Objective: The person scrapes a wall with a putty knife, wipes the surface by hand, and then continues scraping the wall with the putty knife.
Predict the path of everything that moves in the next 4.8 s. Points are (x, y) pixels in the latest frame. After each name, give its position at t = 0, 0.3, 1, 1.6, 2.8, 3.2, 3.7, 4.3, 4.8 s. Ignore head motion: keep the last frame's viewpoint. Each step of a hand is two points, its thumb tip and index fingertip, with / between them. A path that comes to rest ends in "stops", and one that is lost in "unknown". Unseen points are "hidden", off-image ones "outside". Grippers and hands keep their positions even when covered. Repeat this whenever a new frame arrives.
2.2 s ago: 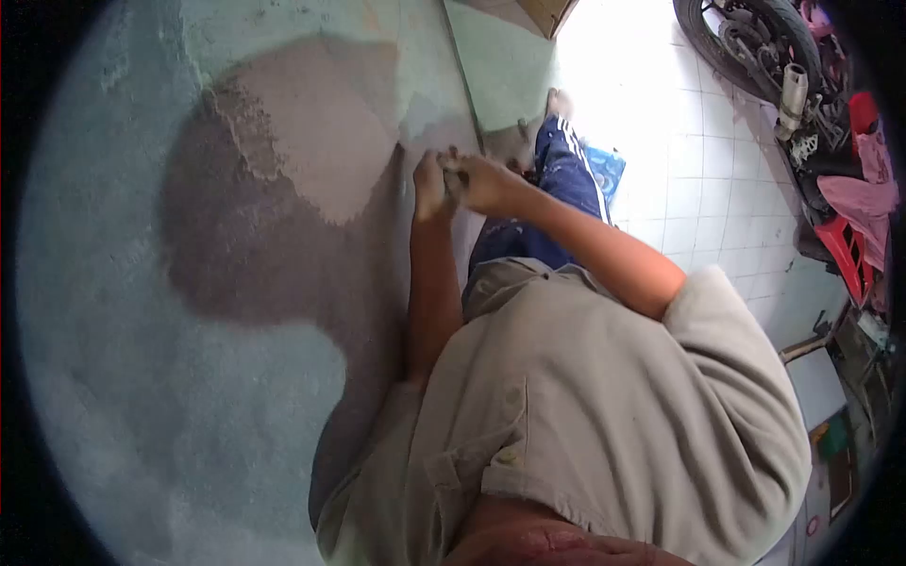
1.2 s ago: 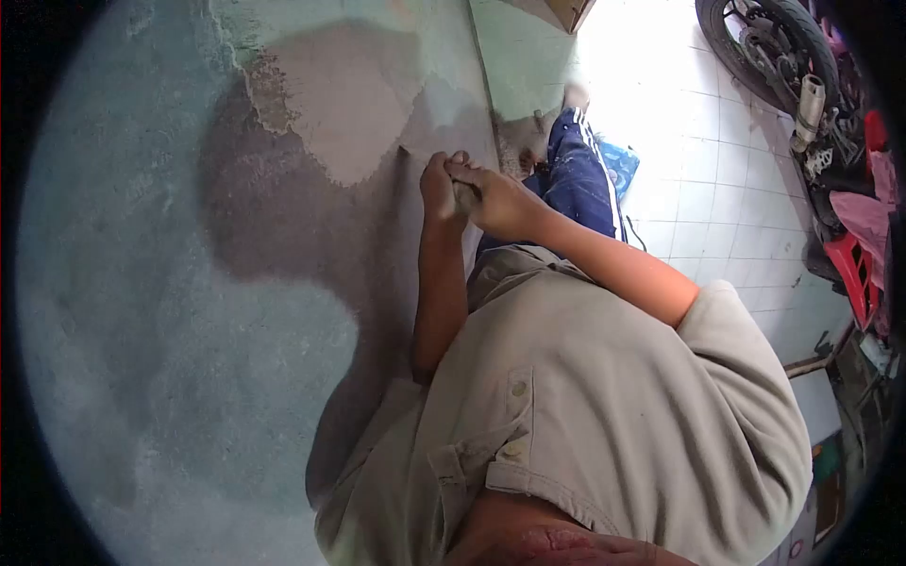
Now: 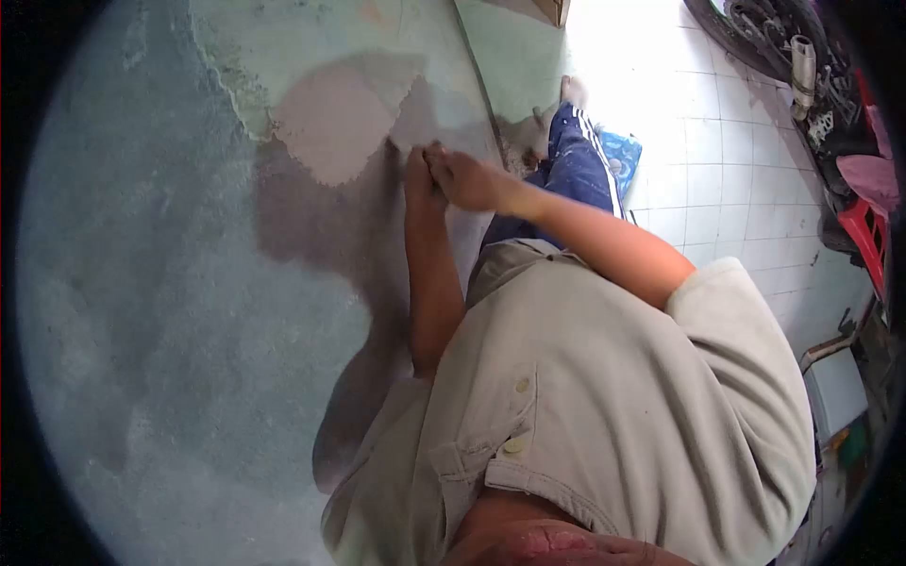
putty knife with green handle: (422, 158) (419, 153) (423, 143) (423, 141) (427, 131) (429, 132) (429, 129) (420, 150) (421, 141)
left hand: (424, 139)/(433, 146) (424, 155)/(435, 160) (431, 140)/(434, 148) (425, 133)/(433, 139) (436, 125)/(450, 133) (431, 126)/(439, 134) (435, 119)/(444, 123) (427, 138)/(435, 142) (427, 135)/(432, 141)
right hand: (438, 163)/(432, 145) (438, 188)/(430, 164) (430, 158)/(426, 146) (435, 171)/(434, 151) (437, 137)/(438, 137) (437, 139)/(443, 149) (436, 139)/(440, 139) (442, 158)/(434, 153) (440, 163)/(436, 150)

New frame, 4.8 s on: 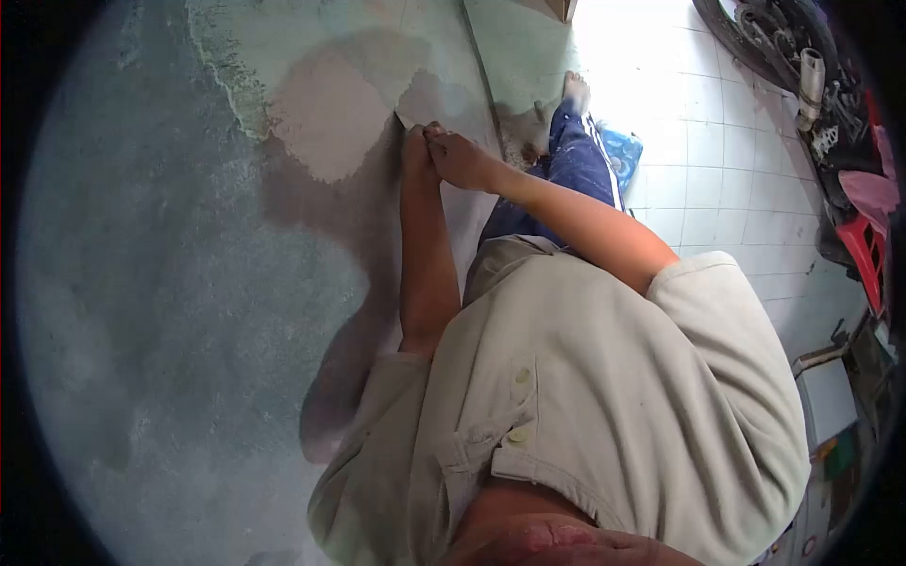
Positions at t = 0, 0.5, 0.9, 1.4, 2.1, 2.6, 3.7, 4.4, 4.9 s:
putty knife with green handle: (420, 136) (497, 114) (570, 67) outside outside (490, 26) (534, 22) (330, 162) (339, 143)
left hand: (426, 129)/(431, 137) (452, 125)/(455, 132) (237, 352)/(205, 338) (405, 174)/(350, 183) (251, 303)/(234, 343) (552, 146)/(553, 110) (685, 162)/(693, 179) (350, 219)/(370, 180) (300, 131)/(331, 107)
right hand: (438, 159)/(435, 144) (502, 120)/(502, 122) (577, 85)/(571, 74) (626, 14)/outside outside (533, 20)/(490, 17) (617, 28)/(550, 19) (370, 166)/(335, 138) (388, 137)/(348, 116)

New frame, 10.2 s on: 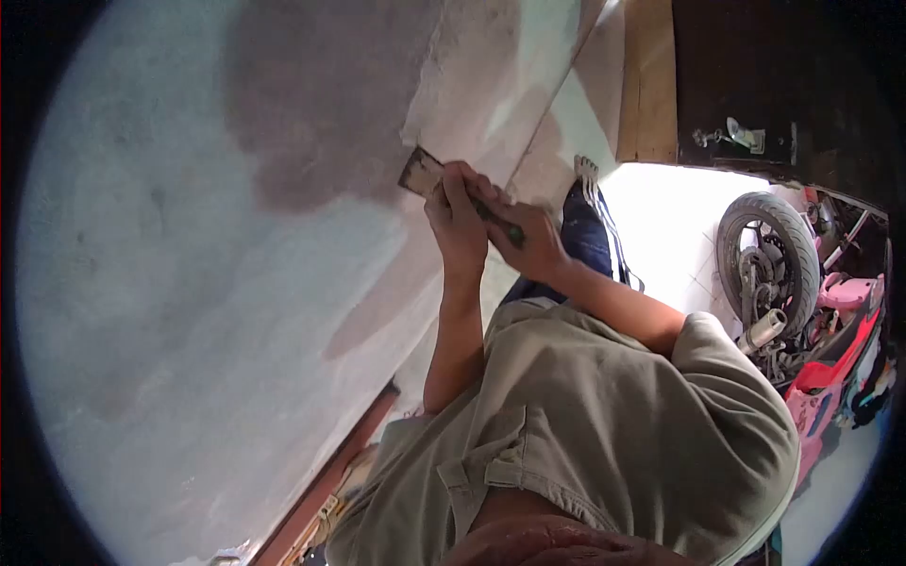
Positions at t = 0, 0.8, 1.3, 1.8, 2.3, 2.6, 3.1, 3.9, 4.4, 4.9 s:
putty knife with green handle: (459, 195) (439, 190) (451, 194) (454, 190) (436, 180) (524, 210) (558, 188) (516, 260) (532, 252) (451, 277)
left hand: (450, 165)/(474, 174) (431, 163)/(462, 173) (443, 171)/(468, 180) (440, 165)/(469, 176) (415, 156)/(448, 167) (510, 237)/(502, 220) (423, 254)/(376, 243) (477, 324)/(466, 287) (510, 261)/(518, 226) (456, 254)/(467, 253)
right hand: (490, 229)/(480, 200) (477, 228)/(470, 199) (478, 237)/(472, 204) (478, 228)/(471, 200) (473, 222)/(458, 187) (549, 242)/(541, 211) (566, 238)/(565, 210) (564, 298)/(540, 246) (571, 292)/(540, 237) (458, 320)/(464, 276)

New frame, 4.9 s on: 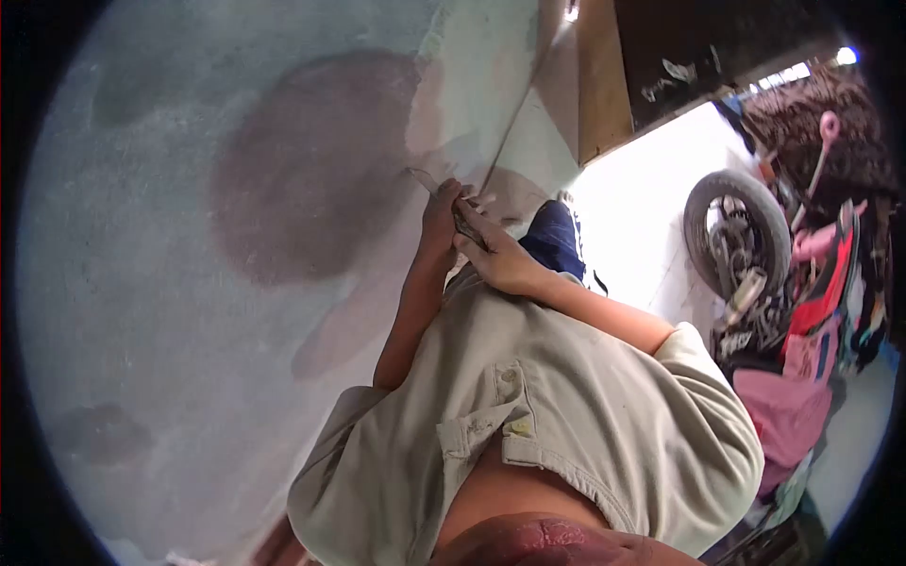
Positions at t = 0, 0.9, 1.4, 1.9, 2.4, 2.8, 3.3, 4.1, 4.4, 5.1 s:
putty knife with green handle: (449, 205) (442, 213) (438, 214) (445, 224) (451, 227) (455, 227) (436, 208) stops
left hand: (454, 183)/(462, 187) (451, 186)/(457, 204) (489, 141)/(496, 155) (528, 127)/(537, 138) (566, 125)/(573, 134) (451, 181)/(461, 193) (443, 186)/(454, 194) (446, 176)/(457, 192) (446, 180)/(453, 181) (444, 181)/(449, 179)
right hand: (460, 242)/(461, 205) (438, 262)/(446, 219) (432, 253)/(446, 214) (432, 262)/(445, 222) (433, 260)/(447, 214) (446, 246)/(460, 212) (430, 255)/(443, 219) (445, 247)/(451, 212) (444, 245)/(450, 201) (441, 253)/(452, 202)

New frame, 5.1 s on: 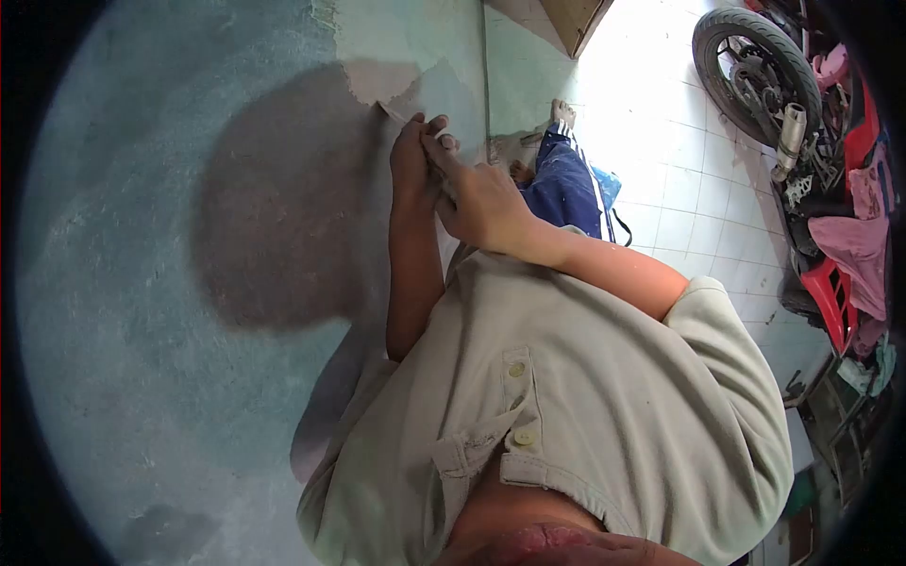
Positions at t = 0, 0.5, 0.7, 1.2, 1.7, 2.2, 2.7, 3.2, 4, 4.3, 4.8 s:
left hand: (421, 122)/(426, 117) (435, 121)/(439, 123) (421, 121)/(437, 125) (419, 117)/(439, 118) (414, 118)/(429, 125) (428, 108)/(444, 123) (424, 129)/(431, 120) (416, 114)/(416, 130) (432, 116)/(426, 126) stops
right hand: (449, 197)/(434, 137) (450, 198)/(452, 174) (451, 195)/(453, 171) (443, 199)/(441, 164) (445, 195)/(428, 142) (455, 191)/(452, 153) (454, 190)/(452, 146) (442, 197)/(440, 150) (454, 198)/(447, 148) (464, 195)/(457, 146) (459, 185)/(448, 140)

